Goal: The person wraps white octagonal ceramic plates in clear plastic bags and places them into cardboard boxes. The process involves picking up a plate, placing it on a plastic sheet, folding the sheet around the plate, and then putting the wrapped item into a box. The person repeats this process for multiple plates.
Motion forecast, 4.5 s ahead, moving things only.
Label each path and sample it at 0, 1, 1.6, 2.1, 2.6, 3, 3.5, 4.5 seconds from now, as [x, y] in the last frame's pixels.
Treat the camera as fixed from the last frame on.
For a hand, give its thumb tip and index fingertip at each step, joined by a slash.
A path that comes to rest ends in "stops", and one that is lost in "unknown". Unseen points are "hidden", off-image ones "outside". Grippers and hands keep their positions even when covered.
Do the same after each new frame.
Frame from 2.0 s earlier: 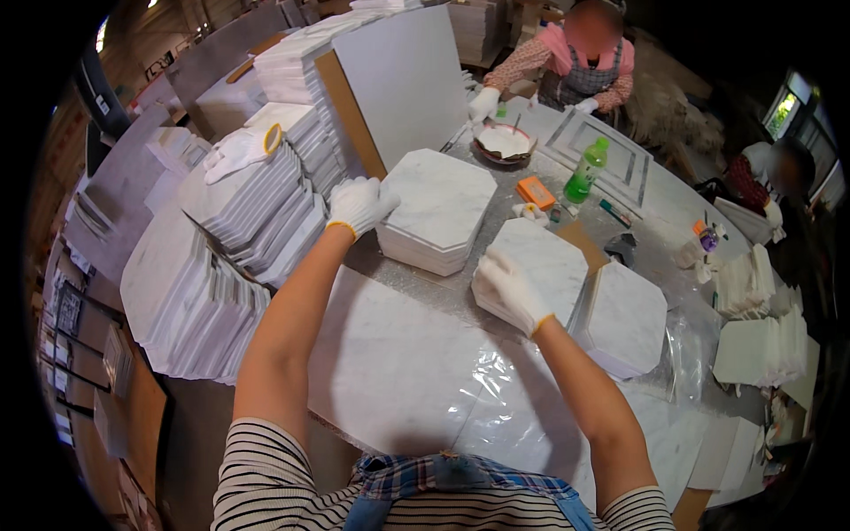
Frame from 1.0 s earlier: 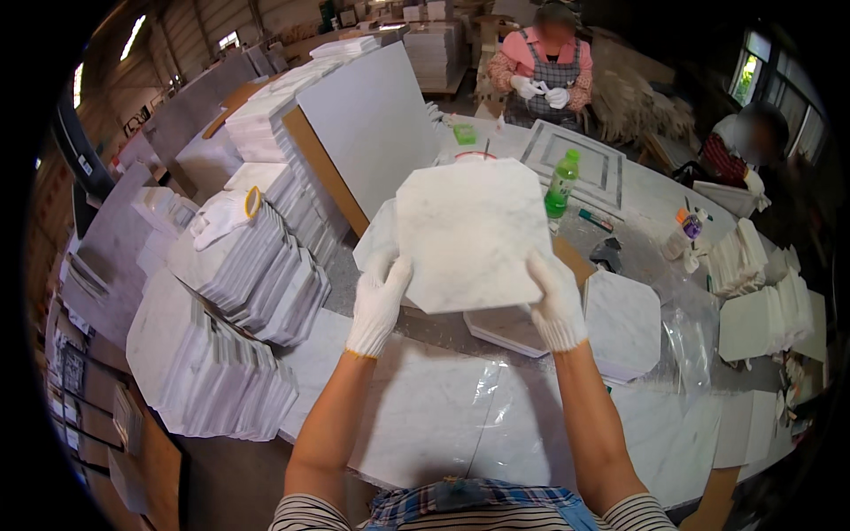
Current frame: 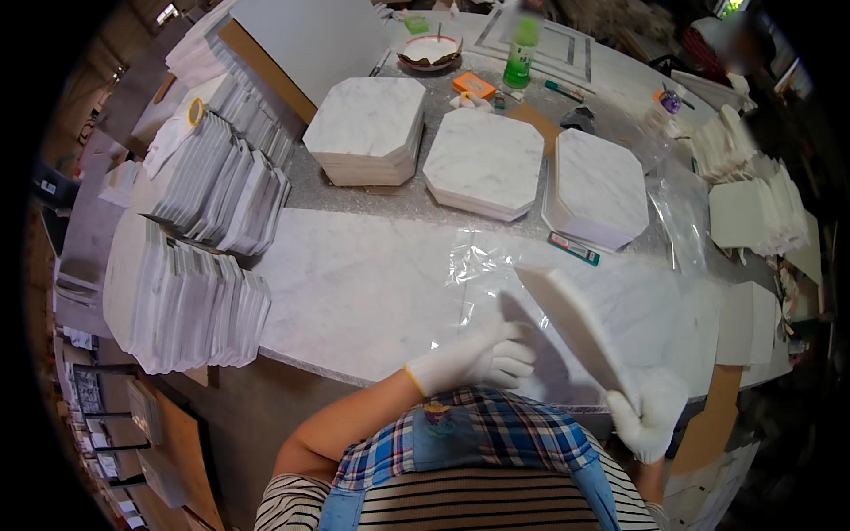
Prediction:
white octagonal marble plate: [579, 335] [490, 312] [488, 357] stops
left hand: [506, 315]/[523, 344] [431, 306]/[447, 288] [443, 336]/[456, 326] [449, 348]/[457, 324] [452, 351]/[425, 348] [450, 329]/[426, 328] [435, 187]/[415, 160] [447, 185]/[437, 164]
right hand: [604, 393]/[614, 374] [555, 352]/[565, 321] [549, 350]/[549, 336] [548, 345]/[551, 327] [537, 350]/[545, 329] [539, 349]/[549, 327] [539, 242]/[556, 220] [542, 187]/[540, 196]

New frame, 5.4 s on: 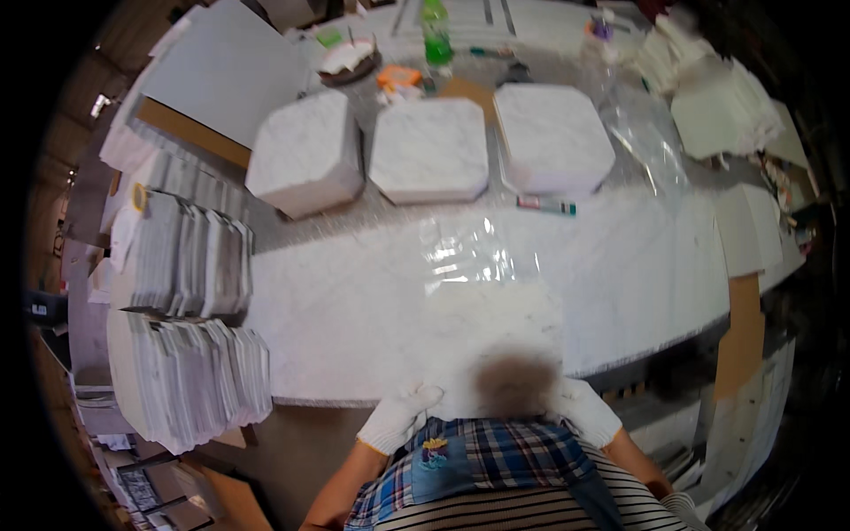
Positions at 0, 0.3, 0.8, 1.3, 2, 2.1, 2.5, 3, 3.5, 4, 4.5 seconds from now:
clear plastic sheet: [478, 252] [478, 252] [478, 252] [478, 252] [478, 244] [488, 243] [489, 244] [492, 255] [491, 331] [490, 340] [488, 332]
left hand: [440, 391]/[444, 384] [441, 399]/[444, 402] [443, 390]/[436, 396] [445, 379]/[421, 386] [447, 236]/[445, 235] [455, 240]/[455, 235] [467, 239]/[449, 240] [456, 284]/[452, 266] [459, 367]/[463, 363] [458, 398]/[459, 386] [459, 403]/[458, 381]
right hand: [544, 396]/[536, 401] [536, 405]/[535, 407] [533, 395]/[547, 388] [535, 392]/[561, 394] [512, 238]/[522, 216] [525, 235]/[534, 210] [505, 228]/[512, 180] [537, 238]/[529, 232] [556, 357]/[550, 348] [541, 375]/[540, 367] [541, 382]/[539, 375]

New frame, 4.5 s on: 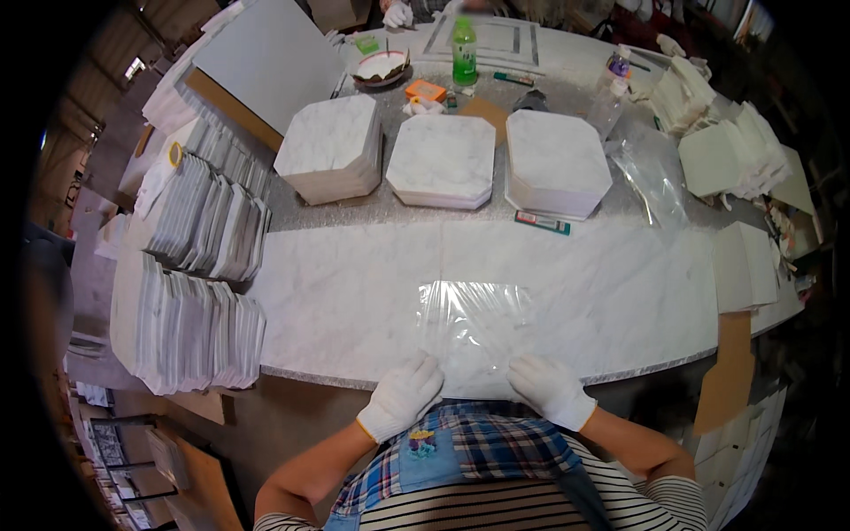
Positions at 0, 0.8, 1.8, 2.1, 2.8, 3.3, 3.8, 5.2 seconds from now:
white octagonal marble plate: [475, 341] [472, 291] [465, 293] stops
clear plastic sheet: [474, 335] [471, 296] [464, 298] [465, 299] [467, 300] [467, 304] [458, 307] [458, 307]
small teal blade case: [542, 223] [542, 223] [542, 223] [542, 223] [538, 228] [498, 262] [500, 248] [519, 259]
left hand: [437, 398]/[439, 375] [491, 284]/[474, 258] [513, 313]/[514, 282] [505, 333]/[515, 307] [511, 336]/[518, 311] [512, 342]/[513, 322] [464, 248]/[473, 252] [459, 384]/[456, 380]
right hand: [519, 389]/[518, 382] [514, 354]/[515, 325] [509, 355]/[509, 344] [551, 297]/[556, 277] [550, 244]/[555, 228] [512, 280]/[515, 262] [518, 249]/[520, 229] [531, 377]/[527, 364]

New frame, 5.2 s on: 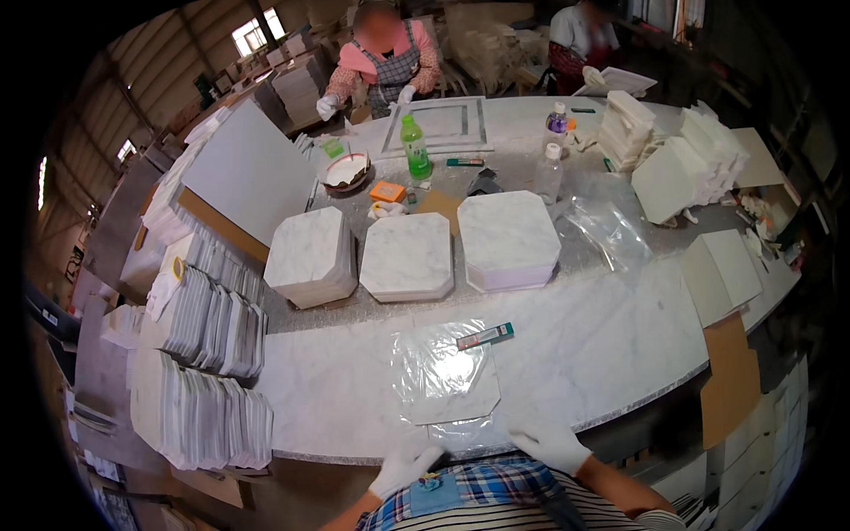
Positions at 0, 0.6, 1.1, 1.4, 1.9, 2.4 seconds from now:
left hand: [448, 451]/[447, 448] [432, 464]/[436, 458] [423, 470]/[436, 470] [423, 472]/[428, 485] [401, 452]/[418, 464] [400, 440]/[410, 457]
right hand: [515, 436]/[512, 425] [481, 467]/[475, 464] [492, 454]/[488, 450] [509, 417]/[501, 428] [498, 399]/[489, 386] [476, 421]/[460, 394]

